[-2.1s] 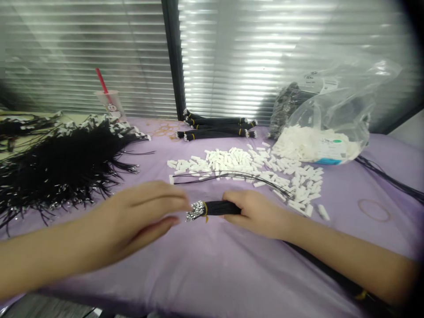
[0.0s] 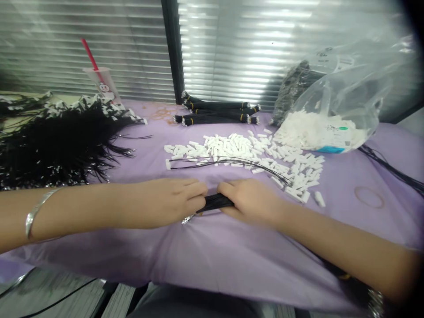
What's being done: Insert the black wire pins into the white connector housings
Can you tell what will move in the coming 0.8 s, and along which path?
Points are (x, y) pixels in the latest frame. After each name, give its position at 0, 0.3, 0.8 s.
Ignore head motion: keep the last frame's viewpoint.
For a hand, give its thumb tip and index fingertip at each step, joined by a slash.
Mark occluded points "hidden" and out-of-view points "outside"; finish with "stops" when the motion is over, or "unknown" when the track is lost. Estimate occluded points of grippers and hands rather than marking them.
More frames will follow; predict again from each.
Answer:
bundle of black wires with metal pins: (285, 232) (283, 232) (276, 228)
yellow rubber band: (192, 213) (191, 213) (190, 205)
yellow rubber band: (344, 276) (341, 276) (331, 275)
left hand: (192, 206)/(196, 218) (185, 206)/(188, 217) (183, 199)/(189, 204)

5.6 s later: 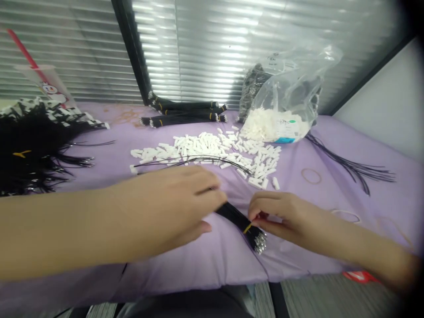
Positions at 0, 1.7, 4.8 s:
bundle of black wires with metal pins: (222, 208) (179, 185) (190, 191)
single black wire with metal pin: hidden (140, 244) (133, 250)
left hand: (218, 227)/(228, 212) (235, 224)/(226, 205) unknown

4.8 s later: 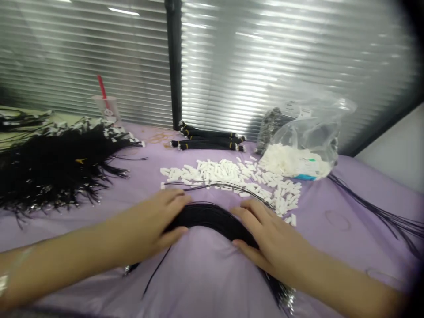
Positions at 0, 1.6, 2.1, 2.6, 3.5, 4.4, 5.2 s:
white connector housing with black wires: (163, 186) (163, 186) (163, 186) (163, 186) (161, 189) (164, 201) (167, 204)
single black wire with metal pin: (157, 268) hidden (145, 269) stops
right hand: (239, 239)/(228, 216) (273, 304)/(254, 269) outside/(215, 309) (233, 284)/(214, 275) (155, 221)/(155, 223) (177, 196)/(179, 204) (175, 198)/(179, 205)

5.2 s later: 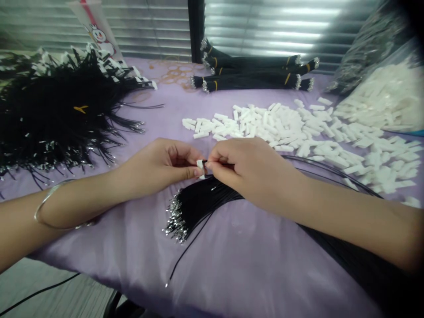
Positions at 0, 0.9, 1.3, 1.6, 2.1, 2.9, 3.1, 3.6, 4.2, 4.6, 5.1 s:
white connector housing with black wires: (201, 169) (192, 156) (193, 156) (193, 156) (194, 150) (189, 160) (189, 159) (191, 161) stops
single black wire with metal pin: hidden hidden hidden hidden hidden (199, 175) (201, 165) (202, 168) stops
left hand: (205, 174)/(209, 170) (196, 161)/(204, 149) (195, 162)/(206, 149) (195, 163)/(206, 150) (193, 153)/(201, 150) (195, 159)/(199, 158) (196, 159)/(198, 159) (197, 161)/(196, 161) stops
right hand: (213, 161)/(218, 170) (215, 170)/(216, 176) (207, 171)/(209, 176) (196, 196)/(197, 201) (196, 187)/(197, 193) (202, 171)/(206, 184) (209, 166)/(212, 177) (210, 168)/(213, 178) (211, 168)/(215, 180) stops

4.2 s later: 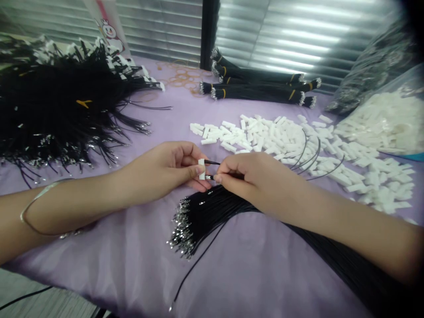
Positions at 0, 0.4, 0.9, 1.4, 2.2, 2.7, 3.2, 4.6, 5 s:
single black wire with metal pin: (212, 178) (212, 177) (211, 178) (209, 177) (224, 174) (224, 173) hidden hidden hidden
single black wire with metal pin: (193, 266) (193, 266) (193, 266) (193, 266) (195, 284) (197, 267) (223, 171) (240, 173) (219, 168)
left hand: (208, 170)/(208, 169) (207, 171)/(208, 170) (210, 171)/(208, 171) (213, 168)/(209, 168) (212, 166)/(212, 164) (211, 167)/(214, 167) (212, 171)/(214, 170) (213, 174)/(218, 172) (213, 175)/(216, 174)
right hand: (222, 177)/(224, 189) (221, 177)/(225, 190) (221, 177)/(226, 189) (215, 173)/(215, 186) (206, 269)/(211, 276) (210, 247)/(215, 254) (223, 175)/(220, 169) (236, 175)/(236, 180) (228, 173)/(226, 175)

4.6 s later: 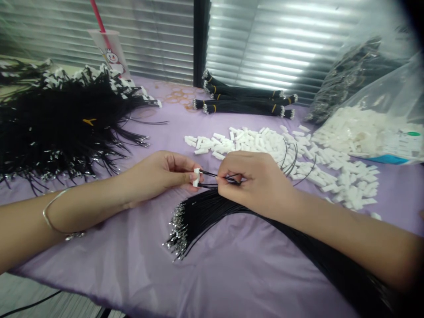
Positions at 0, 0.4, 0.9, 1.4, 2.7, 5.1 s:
single black wire with metal pin: (229, 179) (210, 176) hidden hidden hidden hidden
right hand: (224, 181)/(224, 185) (217, 179)/(216, 181) (204, 198)/(201, 197) (203, 201)/(199, 205) (215, 178)/(218, 182) unknown

